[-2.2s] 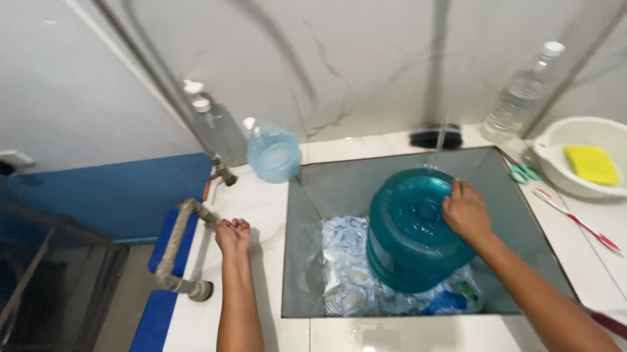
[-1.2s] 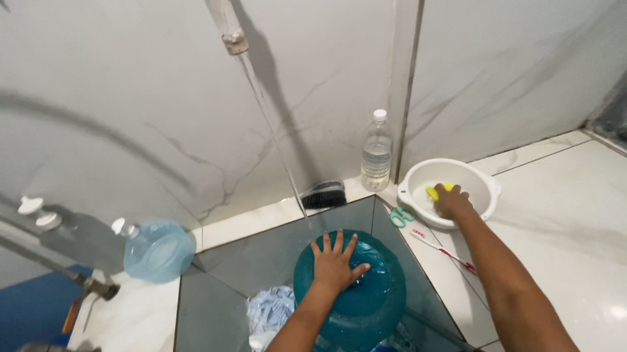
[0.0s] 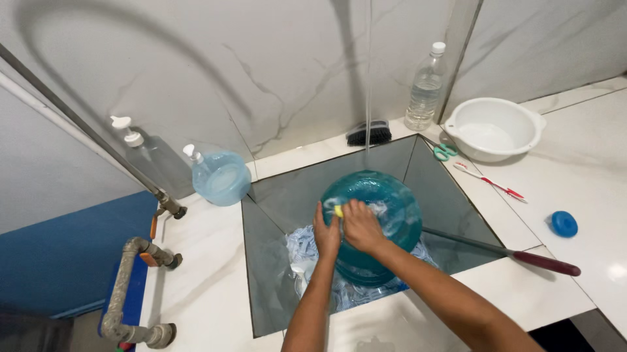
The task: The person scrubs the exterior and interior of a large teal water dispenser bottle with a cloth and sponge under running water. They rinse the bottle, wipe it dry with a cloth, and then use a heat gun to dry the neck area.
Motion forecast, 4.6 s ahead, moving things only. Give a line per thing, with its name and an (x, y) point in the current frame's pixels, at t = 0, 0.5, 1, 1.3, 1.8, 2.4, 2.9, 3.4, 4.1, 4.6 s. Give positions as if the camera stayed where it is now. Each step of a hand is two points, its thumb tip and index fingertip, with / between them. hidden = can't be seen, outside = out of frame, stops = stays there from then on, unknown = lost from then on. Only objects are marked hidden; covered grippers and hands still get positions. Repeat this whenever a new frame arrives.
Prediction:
large teal water dispenser bottle: (373, 225) (370, 225) (370, 219) (368, 225) (367, 223) (369, 213) (385, 210) (385, 210) (367, 205) (366, 212)
yellow sponge: (339, 210) (360, 204) (383, 176) (320, 202) (374, 185) (507, 132) stops
left hand: (338, 215)/(319, 204) (339, 213)/(316, 202) (341, 217)/(320, 205) (334, 222)/(311, 213) (332, 215)/(314, 209) (318, 200)/(308, 197) (361, 172)/(348, 166) (356, 173)/(346, 164) (348, 182)/(331, 174) (344, 191)/(317, 186)
right hand: (355, 230)/(353, 219) (366, 207)/(363, 202) (393, 184)/(393, 173) (332, 202)/(326, 192) (366, 206)/(362, 200) (435, 131)/(432, 118) (342, 178)/(331, 189) (353, 161)/(343, 171) (357, 151)/(356, 157) (357, 150)/(352, 158)

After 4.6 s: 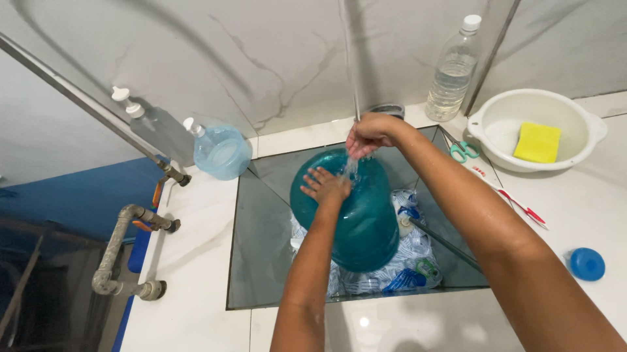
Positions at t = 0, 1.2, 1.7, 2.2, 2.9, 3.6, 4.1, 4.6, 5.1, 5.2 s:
large teal water dispenser bottle: (351, 209) (351, 210) (342, 195) (342, 211) (351, 207) (339, 226) (334, 230) (363, 242) (316, 173) (332, 120)
orange valve lever on bent pipe: (141, 225) (141, 225) (141, 225) (141, 225) (141, 225) (141, 225) (129, 226) (157, 238) stops
left hand: (344, 178)/(317, 169) (359, 183)/(350, 163) (335, 173)/(333, 158) (334, 185)/(324, 166) (342, 179)/(335, 161) (322, 206)/(320, 187) (167, 220)/(140, 217) (293, 214)/(301, 222) (211, 113)/(260, 95) (242, 140)/(265, 138)
right hand: (357, 137)/(350, 145) (347, 135)/(344, 146) (300, 279)/(301, 300) (349, 146)/(344, 151) (355, 141)/(358, 145) (350, 193)/(350, 169) (362, 209)/(364, 193) (405, 217)/(432, 202) (512, 63)/(474, 76) (456, 105)/(430, 108)

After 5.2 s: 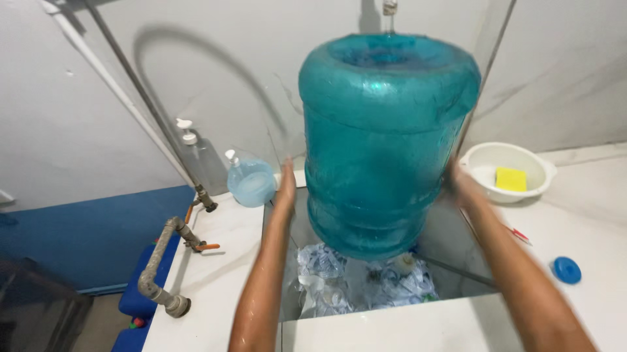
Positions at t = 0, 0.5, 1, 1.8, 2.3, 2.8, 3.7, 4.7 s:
large teal water dispenser bottle: (384, 145) (366, 175) (371, 159) (379, 189) (362, 204) (347, 226) (349, 236) (390, 198)
red and white toothbrush: (518, 235) (518, 235) (518, 235) (518, 235) (521, 235) (524, 235) (375, 192) (428, 154)
left hand: (294, 169)/(303, 174) (261, 227)/(265, 230) (270, 214)/(285, 202) (266, 195)/(284, 191) (296, 163)/(297, 159) (322, 177)/(313, 164) (331, 186)/(323, 173) (417, 149)/(408, 130)
right hand: (453, 155)/(432, 159) (366, 200)/(353, 203) (395, 169)/(384, 171) (452, 164)/(438, 164) (454, 197)/(453, 199) (472, 211)/(478, 211) (374, 202)/(361, 193) (421, 161)/(414, 156)

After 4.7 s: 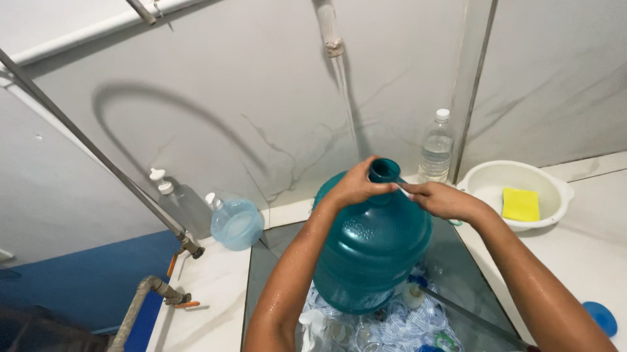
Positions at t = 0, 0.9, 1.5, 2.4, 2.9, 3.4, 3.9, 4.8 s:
large teal water dispenser bottle: (370, 240) (366, 252) (359, 264) (338, 254) (322, 226) (275, 202) (519, 236) outside
red and white toothbrush: (409, 188) (412, 213) (520, 257) stops
left hand: (395, 185)/(385, 161) (426, 197)/(409, 173) (343, 205)/(334, 189) (211, 300)/(238, 287) (292, 285)/(324, 280) (309, 282)/(339, 281) (397, 256)/(429, 259) unknown
right hand: (404, 193)/(397, 186) (426, 241)/(409, 212) (438, 231)/(438, 229) (410, 242)/(395, 244) (428, 194)/(405, 200) (415, 214)/(407, 208) outside outside

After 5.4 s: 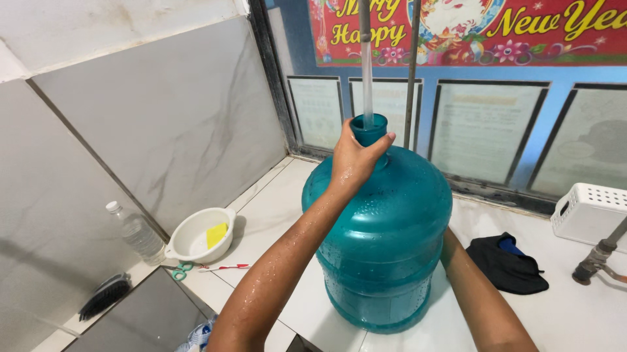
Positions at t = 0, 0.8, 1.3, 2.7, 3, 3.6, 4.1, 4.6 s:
large teal water dispenser bottle: (377, 233) (405, 234) (405, 234) hidden hidden hidden hidden hidden
red and white toothbrush: (224, 267) (224, 267) (224, 267) (199, 249) (187, 251) (112, 308) (117, 314) (108, 327)
round blue bottle cap: hidden (267, 283) (143, 319) (76, 326) (78, 322) (78, 315) (82, 332) (69, 324)
left hand: (393, 135)/(369, 124) (278, 285)/(276, 268) (182, 309)/(187, 298) (94, 320)/(115, 308) (97, 315)/(117, 304) (89, 316)/(105, 302) (110, 310)/(132, 318) (74, 322)/(100, 310)
right hand: (420, 194)/(409, 194) outside (221, 297)/(218, 292) (205, 251)/(209, 249) (197, 251)/(197, 251) (142, 322)/(124, 310) (148, 291)/(119, 305) (135, 330)/(115, 324)

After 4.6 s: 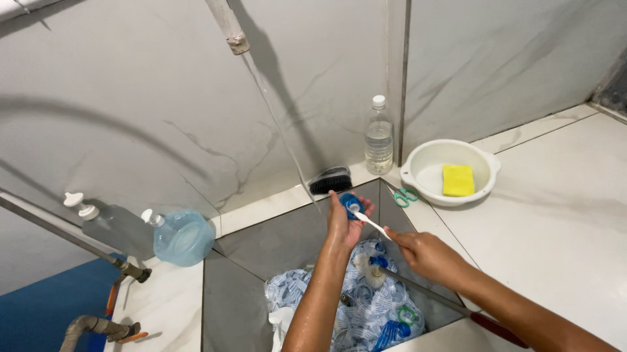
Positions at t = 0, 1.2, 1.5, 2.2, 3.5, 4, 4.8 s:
red and white toothbrush: (374, 225) (366, 204) (350, 195) (379, 190) (362, 180) (398, 183) (365, 203)
round blue bottle cap: (351, 205) (349, 208) (356, 212) hidden (366, 203) (360, 240) (350, 202)
left hand: (333, 193)/(354, 194) (334, 198)/(354, 195) (342, 195)/(362, 201) (355, 197)/(363, 207) (355, 192)/(366, 199) (349, 213)/(358, 225) (335, 195)/(349, 190)
right hand: (399, 244)/(381, 226) (388, 226)/(382, 207) (356, 215)/(359, 204) (365, 214)/(367, 215) (361, 211)/(364, 202) (388, 207)/(393, 209) (388, 239)/(374, 217)

